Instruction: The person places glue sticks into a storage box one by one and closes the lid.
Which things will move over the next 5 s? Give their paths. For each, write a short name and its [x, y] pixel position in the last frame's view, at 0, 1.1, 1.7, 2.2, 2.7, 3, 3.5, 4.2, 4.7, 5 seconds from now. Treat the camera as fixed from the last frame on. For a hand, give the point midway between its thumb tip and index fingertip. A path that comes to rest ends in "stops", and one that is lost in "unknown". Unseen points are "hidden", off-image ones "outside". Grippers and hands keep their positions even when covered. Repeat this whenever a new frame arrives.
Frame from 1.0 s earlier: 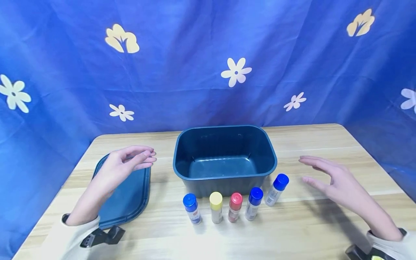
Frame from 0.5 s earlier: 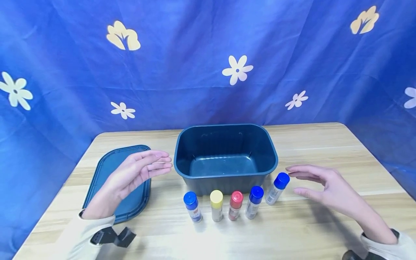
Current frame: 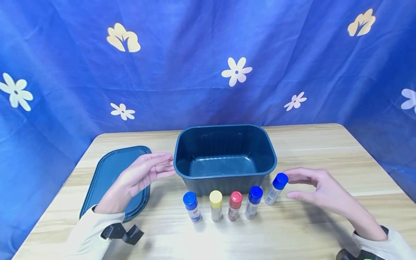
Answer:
glue stick with dark blue cap: [276, 189] [276, 188] [276, 189] [276, 188] [278, 186] [279, 184] [282, 180] [288, 169] [289, 164] [290, 161]
right hand: [275, 185] [270, 183] [270, 183] [270, 183] [272, 180] [274, 178] [278, 173] [286, 163] [288, 157] [288, 153]

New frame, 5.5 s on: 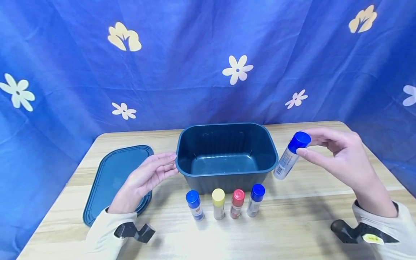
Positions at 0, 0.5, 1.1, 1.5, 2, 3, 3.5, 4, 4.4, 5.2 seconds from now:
glue stick with dark blue cap: [292, 155] [293, 151] [284, 146] [279, 143] [269, 142] [257, 145] [252, 148] [247, 151] [246, 152] [243, 151]
right hand: [289, 146] [292, 142] [283, 136] [277, 132] [266, 130] [250, 137] [245, 138] [238, 141] [236, 142] [233, 142]

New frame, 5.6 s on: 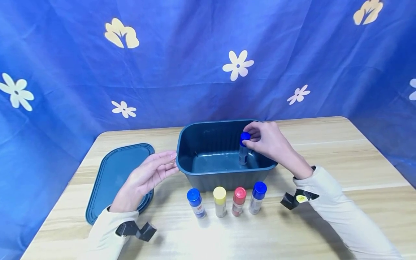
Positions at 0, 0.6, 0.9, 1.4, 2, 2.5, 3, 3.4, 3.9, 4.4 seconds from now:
glue stick with dark blue cap: [258, 198] [258, 198] [258, 198] [258, 198] [257, 196] [258, 194] [261, 190] [266, 176] [264, 168] [264, 160]
right hand: [233, 137] [253, 142] [257, 165] [250, 186] [245, 192] [247, 190] [249, 184] [256, 167] [254, 157] [256, 146]

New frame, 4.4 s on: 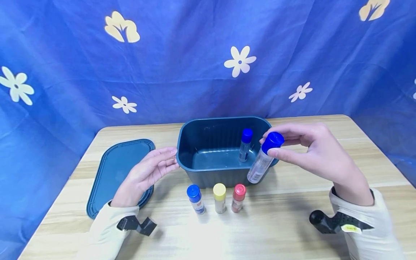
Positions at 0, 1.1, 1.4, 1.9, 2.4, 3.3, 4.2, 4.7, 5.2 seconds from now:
glue stick with dark blue cap: [265, 158] [268, 143] [265, 143] [258, 149] [254, 157] [251, 158] stops
right hand: [257, 144] [260, 133] [256, 134] [245, 141] [241, 151] [239, 153] [240, 150] [254, 148] [237, 189]

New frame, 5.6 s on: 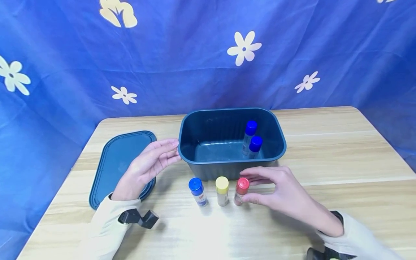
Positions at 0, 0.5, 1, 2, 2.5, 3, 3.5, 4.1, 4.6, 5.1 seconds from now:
glue stick with red cap: [241, 191] [241, 192] [244, 189] [248, 187] [249, 176] [249, 162] [249, 148] [247, 133] [243, 135] [242, 140]
right hand: [231, 187] [230, 186] [232, 185] [239, 181] [241, 167] [242, 151] [244, 131] [243, 118] [234, 122] [230, 130]

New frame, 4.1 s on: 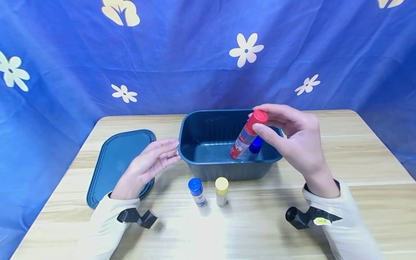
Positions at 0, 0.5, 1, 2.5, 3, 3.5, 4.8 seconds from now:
glue stick with red cap: [248, 135] [244, 136] [243, 141] [243, 158] [244, 160] [236, 156] [233, 155]
right hand: [245, 120] [235, 123] [231, 132] [233, 157] [233, 159] [226, 151] [254, 123]

